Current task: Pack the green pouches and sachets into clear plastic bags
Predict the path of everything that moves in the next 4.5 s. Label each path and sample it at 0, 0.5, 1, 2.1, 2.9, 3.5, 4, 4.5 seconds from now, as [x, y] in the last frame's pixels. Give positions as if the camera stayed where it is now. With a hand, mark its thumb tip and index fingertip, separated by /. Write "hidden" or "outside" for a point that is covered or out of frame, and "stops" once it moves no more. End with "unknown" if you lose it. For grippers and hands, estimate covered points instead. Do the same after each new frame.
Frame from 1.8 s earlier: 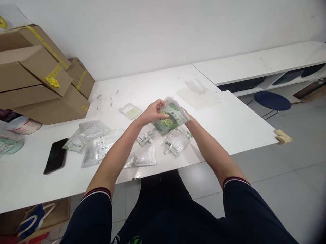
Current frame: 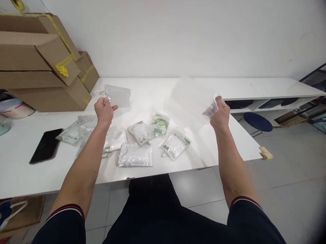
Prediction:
small foil sachet of green powder: [118, 96] [155, 130] [160, 132] [152, 107] [142, 129] [151, 135] [148, 139] [146, 140]
clear plastic sheet: [195, 98] [157, 125] [159, 126] [172, 119] [145, 121] [143, 120] [146, 121] [145, 122]
left hand: [106, 97]/[110, 103] [152, 132]/[156, 126] [169, 136]/[160, 130] [147, 109]/[148, 111] [135, 134]/[146, 129] [140, 136]/[145, 137] [136, 137]/[143, 140] [135, 150]/[143, 145]
right hand: [219, 95]/[211, 105] [157, 114]/[168, 125] [159, 115]/[172, 126] [193, 113]/[189, 114] [143, 145]/[139, 143] [154, 147]/[151, 147] [153, 145]/[150, 145] [152, 147]/[148, 145]

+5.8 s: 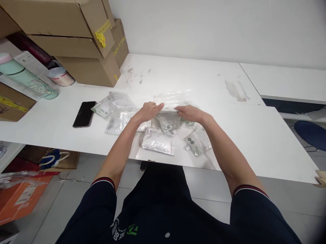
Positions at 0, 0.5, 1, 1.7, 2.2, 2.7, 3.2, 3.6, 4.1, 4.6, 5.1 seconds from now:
green spouted pouch: [191, 113] [191, 113] [191, 113] [191, 113] [191, 113] [191, 113] [191, 113] [191, 113] [191, 113] [188, 111] [184, 108]
small foil sachet of green powder: [170, 108] [164, 103] [164, 105] [170, 130] [165, 148] [170, 145] [170, 119] [173, 118] [169, 113] [150, 118] [150, 118]
clear plastic sheet: [173, 101] [172, 100] [177, 102] [185, 116] [169, 144] [174, 141] [176, 115] [173, 106] [161, 74] [124, 50] [146, 91]
clear plastic bag: [190, 111] [190, 111] [190, 111] [190, 111] [190, 111] [190, 111] [190, 111] [190, 111] [190, 111] [186, 109] [182, 106]
left hand: [163, 107]/[158, 114] [158, 104]/[153, 102] unknown
right hand: [179, 112]/[174, 112] [171, 102]/[170, 100] [170, 107]/[168, 105] [192, 113]/[186, 107] [181, 143]/[170, 135] [182, 127]/[183, 135] [189, 110]/[187, 118] [185, 108]/[176, 114] [211, 101]/[203, 105] unknown

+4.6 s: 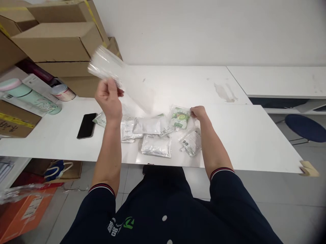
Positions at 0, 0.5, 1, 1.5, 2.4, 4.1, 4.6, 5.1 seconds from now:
green spouted pouch: [192, 142] [192, 142] [192, 142] [192, 142] [181, 117] [180, 119] stops
green spouted pouch: [162, 128] [162, 128] [162, 128] [162, 128] [162, 128] [163, 128] [161, 115] [156, 118]
clear plastic sheet: [120, 78] [140, 104] [161, 110] [149, 103] [138, 89] [221, 133] stops
clear plastic bag: [178, 115] [174, 113] [170, 105] [184, 135] [157, 106] [227, 131] stops
clear plastic bag: [193, 140] [193, 140] [193, 140] [189, 131] [181, 113] [232, 138] stops
clear plastic wrap with black marks: hidden hidden hidden hidden hidden hidden [159, 93] [112, 99]
left hand: [109, 77]/[115, 87] [137, 93]/[135, 100] [169, 96]/[171, 93] [157, 87]/[152, 96] [146, 102]/[139, 106] [162, 132]/[160, 138] [149, 61]/[143, 64] [107, 67]/[96, 74]

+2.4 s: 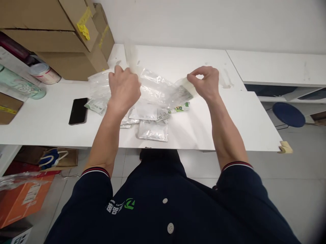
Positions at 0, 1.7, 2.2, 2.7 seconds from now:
green spouted pouch: [163, 115] [160, 114] [159, 98] [154, 102]
clear plastic sheet: [133, 68] [216, 117] stops
clear plastic bag: [155, 87] [223, 114] stops
clear plastic bag: [181, 91] [228, 117] stops
clear plastic wrap with black marks: hidden hidden [159, 63] [107, 66]
left hand: [143, 83]/[135, 88] [159, 118]/[157, 123] [145, 32]/[139, 33] [96, 36]/[83, 43]
right hand: [194, 69]/[193, 73] [240, 117]/[266, 112] [169, 117]/[169, 116] [151, 120]/[151, 121]

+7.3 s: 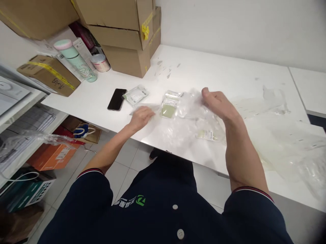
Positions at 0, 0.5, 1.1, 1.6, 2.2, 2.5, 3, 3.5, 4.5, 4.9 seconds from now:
green spouted pouch: [135, 95] [135, 95] [135, 95] [135, 93] [137, 92] [147, 87] [167, 93] [190, 111] [176, 102] [188, 102]
foil sachet of green powder: [145, 110] [173, 101] [174, 109] [170, 115] [170, 115] [170, 115] [170, 115] [170, 115] [183, 120] [197, 115]
clear plastic wrap: [186, 122] [175, 124] [218, 90] [208, 121] [202, 133] [204, 132] [206, 140] [221, 123] [250, 110] [250, 110]
clear plastic wrap: [147, 109] [175, 104] [208, 86] [207, 111] [200, 122] [207, 123] [216, 132] [241, 117] hidden hidden
clear plastic bag: [137, 94] [137, 94] [137, 94] [136, 91] [139, 91] [151, 88] [169, 62] [247, 99] [255, 106] [262, 117]
left hand: [152, 112]/[152, 116] [166, 81]/[161, 91] [150, 101]/[147, 103] [139, 101]/[138, 100] [137, 103]/[130, 103] [142, 85]/[141, 84] [175, 30]/[177, 23] [303, 66]/[324, 56] [181, 123]/[176, 110] [195, 119]/[191, 107]
right hand: [201, 89]/[199, 101] [187, 93]/[184, 90] [236, 63]/[232, 62] [231, 87]/[230, 89] [215, 105]/[215, 108] [222, 110]/[220, 113] [226, 113]/[222, 113] [278, 82]/[281, 71] unknown

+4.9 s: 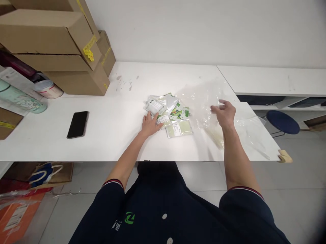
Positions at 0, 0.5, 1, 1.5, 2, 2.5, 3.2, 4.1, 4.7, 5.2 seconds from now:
green spouted pouch: [154, 106] [154, 106] [154, 106] [154, 106] [154, 106] [152, 112] [150, 98] [129, 139] [125, 144] [124, 145]
clear plastic bag: [206, 108] [153, 123] [139, 136] [135, 138] [130, 132] [133, 134] [133, 134] [132, 123] [128, 123] [126, 123]
left hand: [162, 124]/[157, 114] [155, 125]/[159, 122] [126, 131]/[122, 124] [115, 127]/[117, 128] [138, 137]/[137, 130] [131, 147]/[130, 142] [128, 147]/[128, 141] [117, 145]/[121, 141] [116, 160]/[121, 159] [113, 157]/[116, 158]
right hand: [212, 107]/[217, 102] [154, 131]/[158, 130] [152, 135]/[154, 132] [150, 144]/[153, 149] [143, 151]/[141, 154] [154, 122]/[154, 111] [155, 106]/[154, 98] [137, 151]/[128, 137] [137, 152]/[125, 143] [132, 152]/[124, 142]

